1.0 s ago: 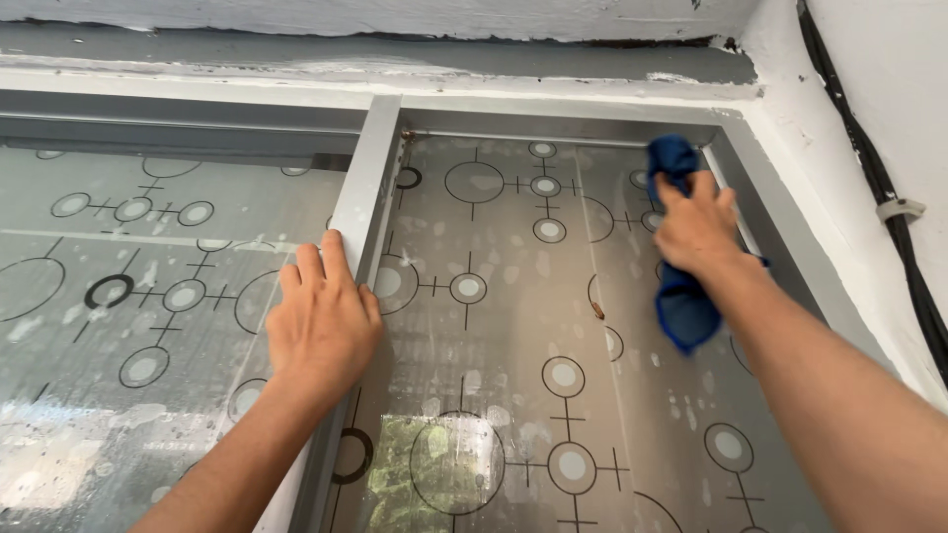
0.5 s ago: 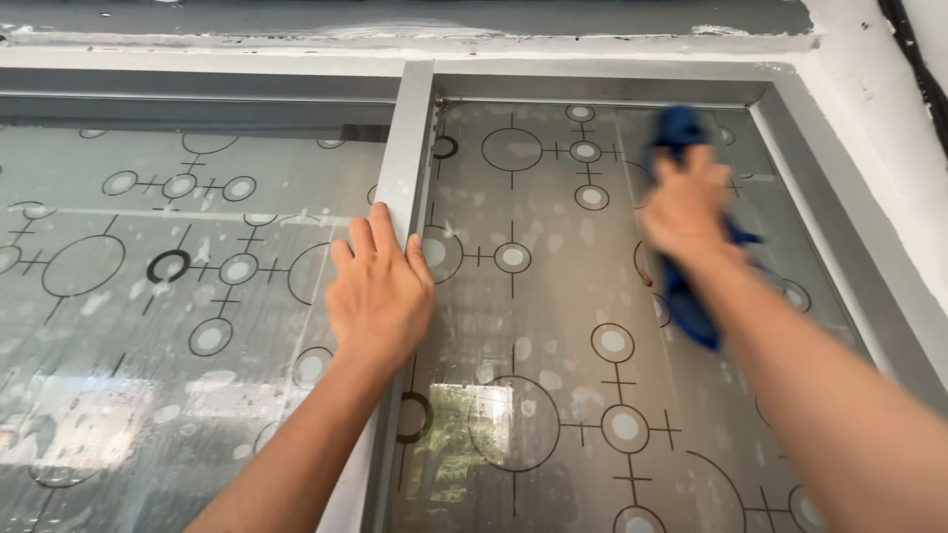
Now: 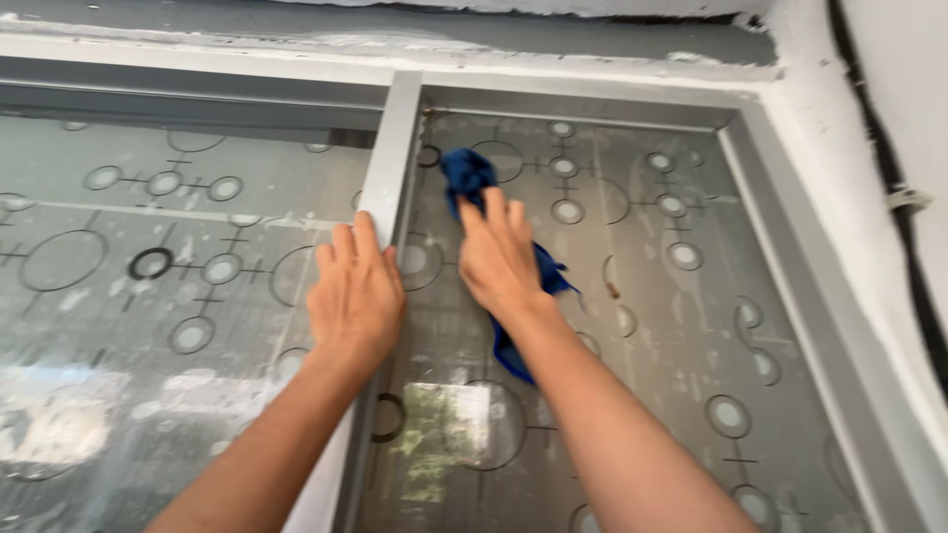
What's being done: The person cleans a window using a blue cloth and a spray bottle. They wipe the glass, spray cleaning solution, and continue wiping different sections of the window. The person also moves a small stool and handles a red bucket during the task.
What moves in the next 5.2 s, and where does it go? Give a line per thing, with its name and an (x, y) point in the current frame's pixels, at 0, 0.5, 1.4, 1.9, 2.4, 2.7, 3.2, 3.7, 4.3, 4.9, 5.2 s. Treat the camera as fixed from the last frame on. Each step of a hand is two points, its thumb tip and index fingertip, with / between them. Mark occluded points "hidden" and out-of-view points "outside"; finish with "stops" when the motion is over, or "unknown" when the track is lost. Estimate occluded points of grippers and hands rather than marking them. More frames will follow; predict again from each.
blue cloth: (511, 266) (667, 323) (711, 443) (742, 426) (724, 430) (743, 416) (551, 330) (527, 383) (585, 483) outside outside
left hand: (391, 251)/(364, 224) (389, 261)/(364, 238) (392, 276)/(365, 245) (395, 285)/(365, 250) (391, 291)/(363, 261) (399, 294)/(372, 270) (403, 279)/(378, 260) (417, 314)/(387, 253) (458, 393)/(436, 321) outside outside
right hand: (479, 240)/(467, 195) (651, 252)/(635, 213) (665, 341)/(622, 328) (698, 334)/(646, 327) (682, 334)/(644, 324) (717, 329)/(704, 293) (518, 282)/(500, 239) (462, 385)/(422, 356) (558, 418)/(500, 386) outside outside

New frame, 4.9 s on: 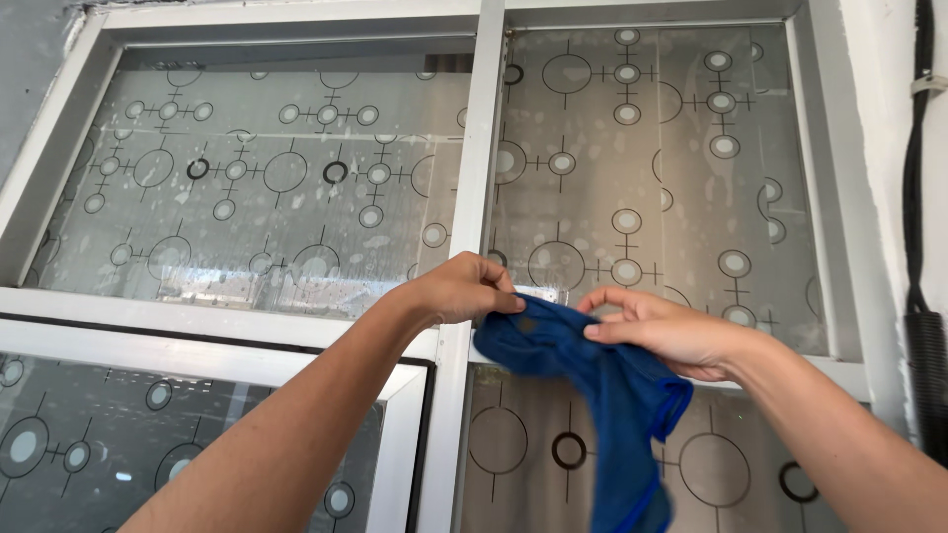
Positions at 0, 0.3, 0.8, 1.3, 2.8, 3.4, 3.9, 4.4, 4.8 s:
blue cloth: (604, 382) (559, 432) outside outside hidden hidden outside outside outside
left hand: (521, 308)/(506, 312) (516, 327)/(502, 331) (474, 394)/(482, 391) outside unknown
right hand: (588, 328)/(575, 320) (592, 342)/(582, 341) (526, 421)/(515, 421) outside unknown

